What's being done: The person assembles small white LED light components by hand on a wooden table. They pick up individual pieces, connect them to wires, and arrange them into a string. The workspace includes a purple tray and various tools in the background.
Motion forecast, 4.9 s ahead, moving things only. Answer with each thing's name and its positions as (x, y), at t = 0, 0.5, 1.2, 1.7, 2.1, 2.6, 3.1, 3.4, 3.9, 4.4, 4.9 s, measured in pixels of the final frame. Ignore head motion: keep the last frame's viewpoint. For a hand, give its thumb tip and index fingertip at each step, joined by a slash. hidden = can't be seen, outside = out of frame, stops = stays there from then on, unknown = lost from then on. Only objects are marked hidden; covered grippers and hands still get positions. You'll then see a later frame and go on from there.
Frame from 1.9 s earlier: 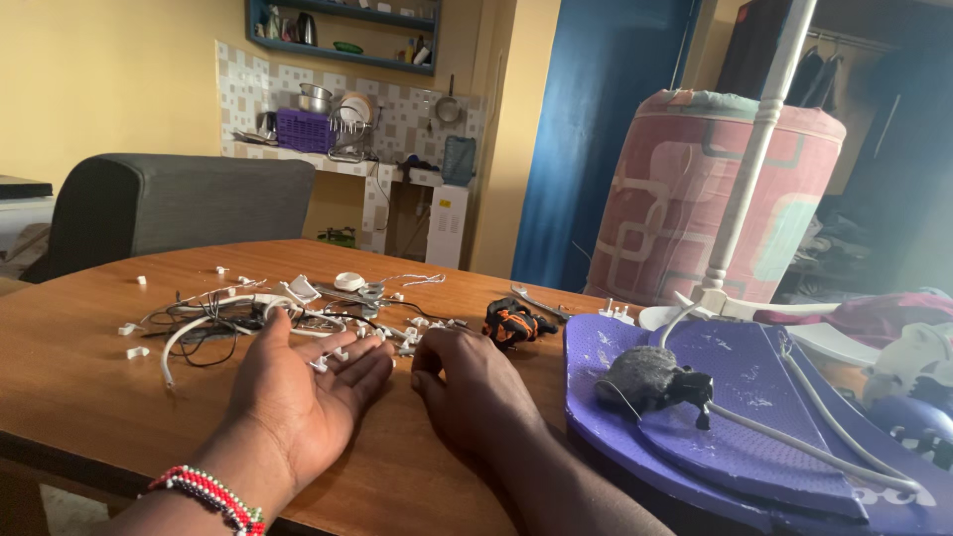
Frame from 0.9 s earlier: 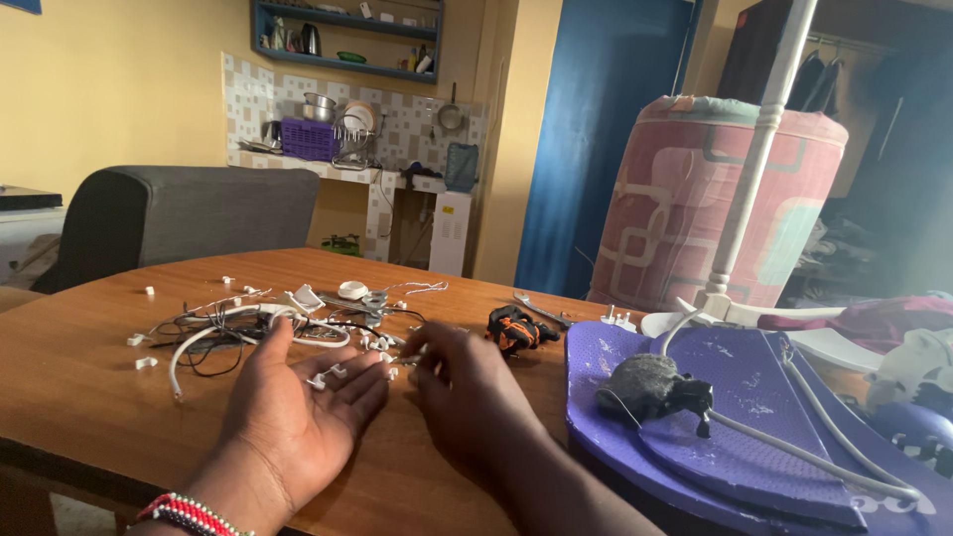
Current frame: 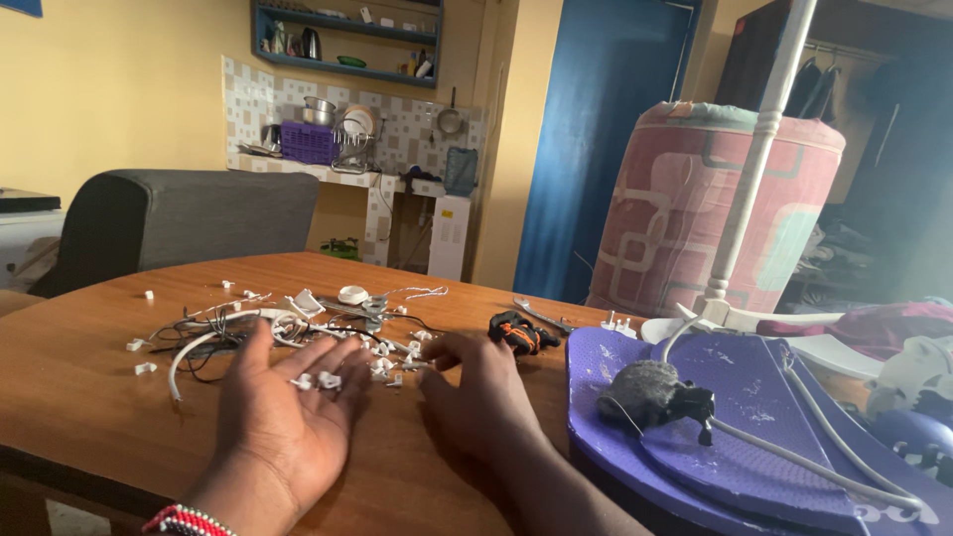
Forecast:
handful of small white cable clips: (317, 381) (318, 381) (318, 381) (318, 382) (316, 378) (339, 369) (361, 382) (359, 380) (348, 378) (341, 379) (361, 387)
left hand: (253, 323)/(333, 339) (248, 327)/(333, 341) (255, 331)/(331, 341) (259, 329)/(322, 335) (256, 329)/(322, 336) (289, 323)/(330, 342) (324, 325)/(345, 366) (330, 331)/(371, 348) (344, 335)/(354, 328) (300, 327)/(345, 332) (333, 328)/(363, 357)
right hand: (423, 374)/(430, 355) (393, 399)/(391, 362) (393, 412)/(384, 398) (377, 418)/(363, 387) (373, 418)/(381, 413) (410, 378)/(412, 369) (416, 346)/(423, 333) (406, 360)/(395, 347) (401, 399)/(409, 339) (408, 387)/(403, 379) (431, 344)/(436, 337)

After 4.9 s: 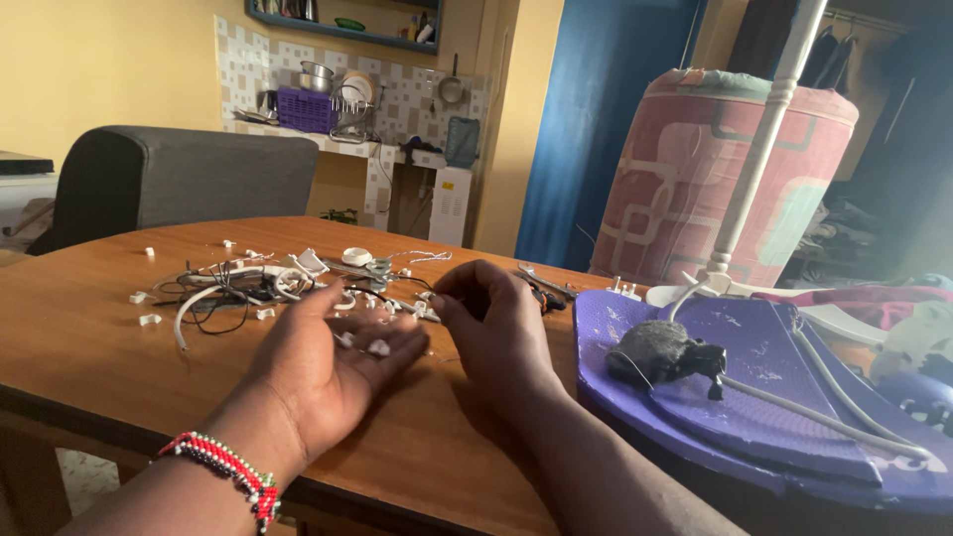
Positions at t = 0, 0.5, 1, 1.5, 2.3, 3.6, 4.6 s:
handful of small white cable clips: (365, 344) (338, 326) (319, 330) (362, 344) hidden (267, 354) (264, 358)
left hand: (336, 285)/(367, 314) (335, 291)/(343, 286) (264, 282)/(316, 296) (312, 284)/(373, 315) (278, 282)/(302, 294) (176, 307)/(293, 321) (186, 292)/(290, 315)
right hand: (436, 302)/(440, 296) (421, 329)/(426, 305) (429, 332)/(424, 324) (403, 320)/(379, 304) (428, 339)/(425, 306) (294, 315)/(297, 293) (427, 341)/(427, 336)

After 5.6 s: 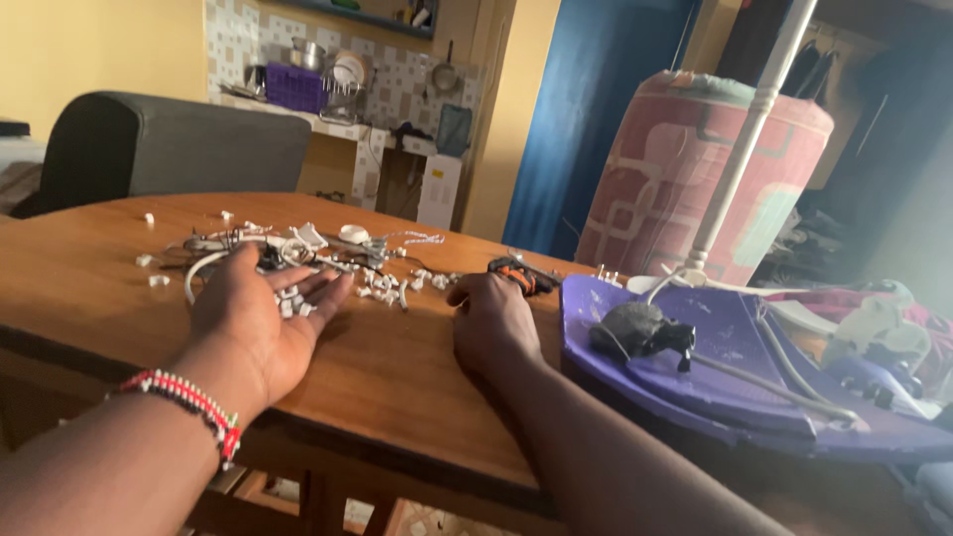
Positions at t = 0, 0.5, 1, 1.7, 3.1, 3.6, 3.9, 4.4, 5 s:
handful of small white cable clips: (293, 302) (295, 302) (293, 299) (297, 305) (315, 306) stops
left hand: (244, 244)/(294, 265) (228, 249)/(319, 273) (258, 252)/(310, 266) (260, 243)/(315, 266) (308, 265)/(336, 269) (311, 261)/(325, 261) (314, 253)/(314, 260) (317, 255)/(317, 262) (305, 257)/(322, 264)
right hand: (464, 303)/(456, 295) (360, 243)/(356, 219) (429, 301)/(443, 273) (398, 314)/(398, 303) (403, 302)/(411, 265) (385, 305)/(381, 260) (370, 304)/(360, 291) (383, 302)/(377, 288) (395, 301)/(395, 297)

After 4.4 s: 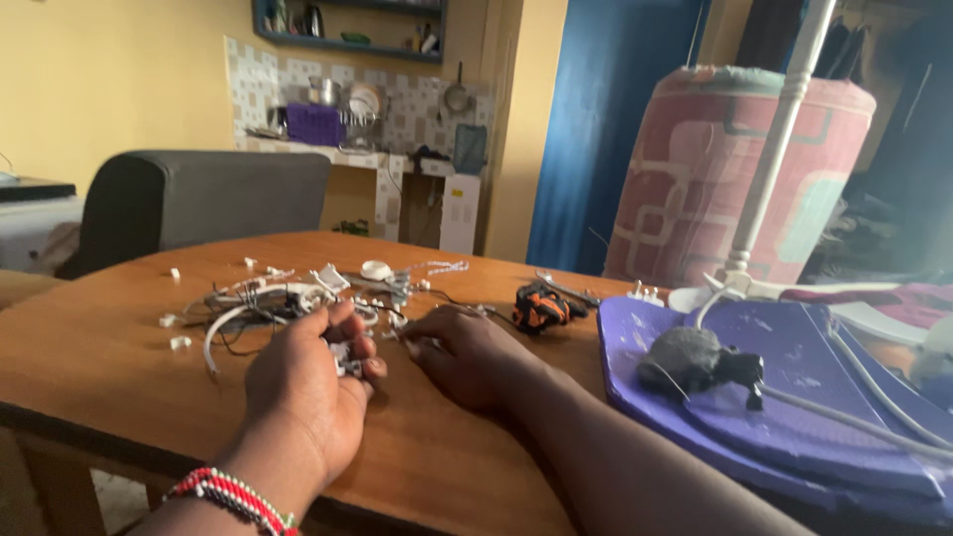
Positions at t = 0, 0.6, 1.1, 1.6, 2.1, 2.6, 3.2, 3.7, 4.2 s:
handful of small white cable clips: (344, 359) (347, 357) (354, 365) (359, 364) (320, 357) (317, 361) (336, 360) (352, 358) hidden
small white cable clip: hidden hidden hidden hidden (344, 403) (325, 378) (452, 442) stops
left hand: (342, 308)/(342, 316) (329, 311)/(347, 317) (339, 310)/(364, 323) (337, 317)/(366, 329) (285, 308)/(323, 326) (268, 311)/(305, 316) (345, 288)/(373, 342) (312, 296)/(362, 319) (350, 292)/(383, 336)
right hand: (413, 351)/(406, 336) (426, 351)/(425, 345) (465, 283)/(457, 277) (383, 306)/(382, 281) (410, 321)/(408, 306) (342, 376)/(335, 362) (385, 345)/(394, 333) (434, 303)/(439, 293) (379, 340)/(388, 326)

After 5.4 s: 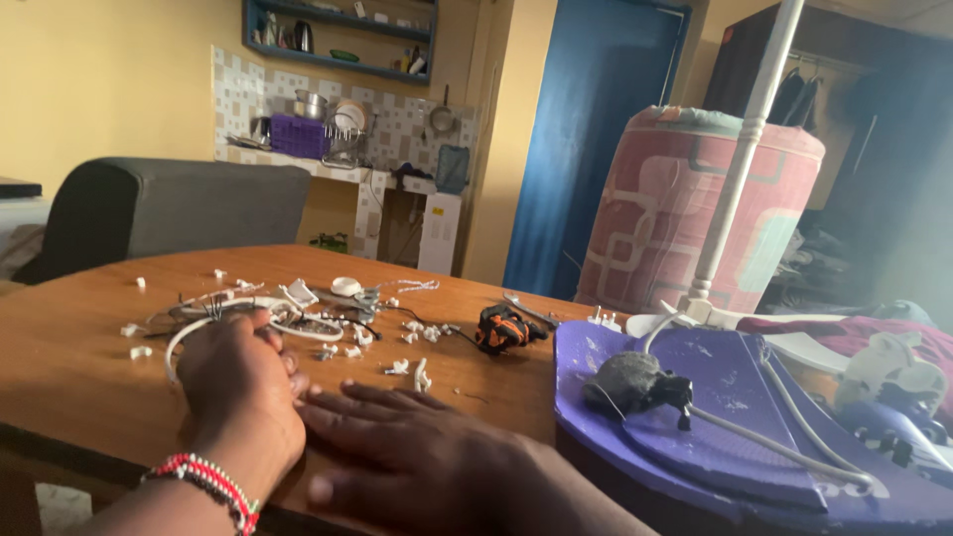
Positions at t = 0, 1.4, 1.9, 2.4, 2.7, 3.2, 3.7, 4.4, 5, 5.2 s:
short piece of white cable: (420, 374) (420, 374) (420, 374) (420, 374) (421, 365) (421, 354) (396, 366) (382, 373) (388, 372) (390, 372)
left hand: (248, 320)/(262, 318) (290, 314)/(306, 319) (295, 301)/(341, 326) (273, 302)/(307, 317) (225, 320)/(294, 336) (208, 321)/(298, 334) (215, 319)/(315, 335) (231, 315)/(328, 330) (241, 315)/(340, 333) (239, 317)/(330, 338)
right hand: (325, 485)/(304, 405) (400, 408)/(408, 395) (348, 321)/(356, 309) (383, 378)/(400, 341) (400, 393)/(403, 384) (432, 359)/(436, 354) (432, 362)/(436, 356) (389, 319)/(396, 324) (331, 356)/(310, 326) (366, 350)/(353, 326)

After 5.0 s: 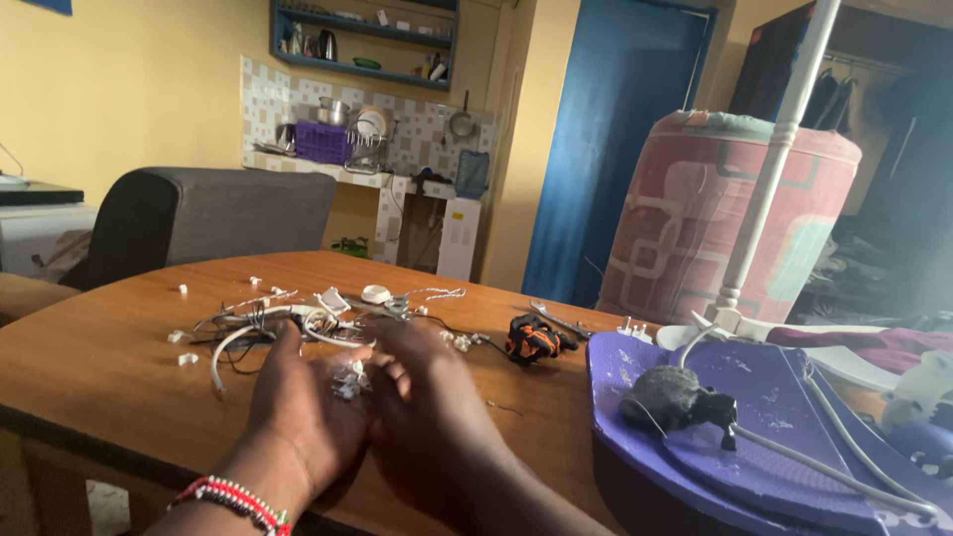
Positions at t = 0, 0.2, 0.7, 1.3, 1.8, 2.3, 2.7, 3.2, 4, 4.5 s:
handful of small white cable clips: (350, 380) (354, 379) (348, 379) (344, 369) (330, 378) (344, 381) (364, 387) (346, 383) (329, 382) (328, 381)
short piece of white cable: (427, 387) (429, 386) (432, 385) (430, 395) (457, 354) (421, 365) (383, 377) (351, 371) (329, 370) (329, 375)
left hand: (283, 328)/(377, 346) (281, 330)/(367, 351) (273, 327)/(365, 347) (342, 347)/(351, 338) (316, 343)/(332, 343) (282, 332)/(367, 348) (319, 326)/(395, 350) (329, 344)/(367, 339) (285, 344)/(328, 340) (296, 340)/(322, 340)
right hand: (377, 372)/(356, 342) (409, 366)/(396, 342) (443, 401)/(449, 378) (457, 394)/(461, 391) (479, 358)/(477, 354) (463, 342)/(450, 325) (407, 383)/(396, 375) (419, 391)/(400, 378) (418, 413)/(414, 409) (444, 386)/(445, 379)

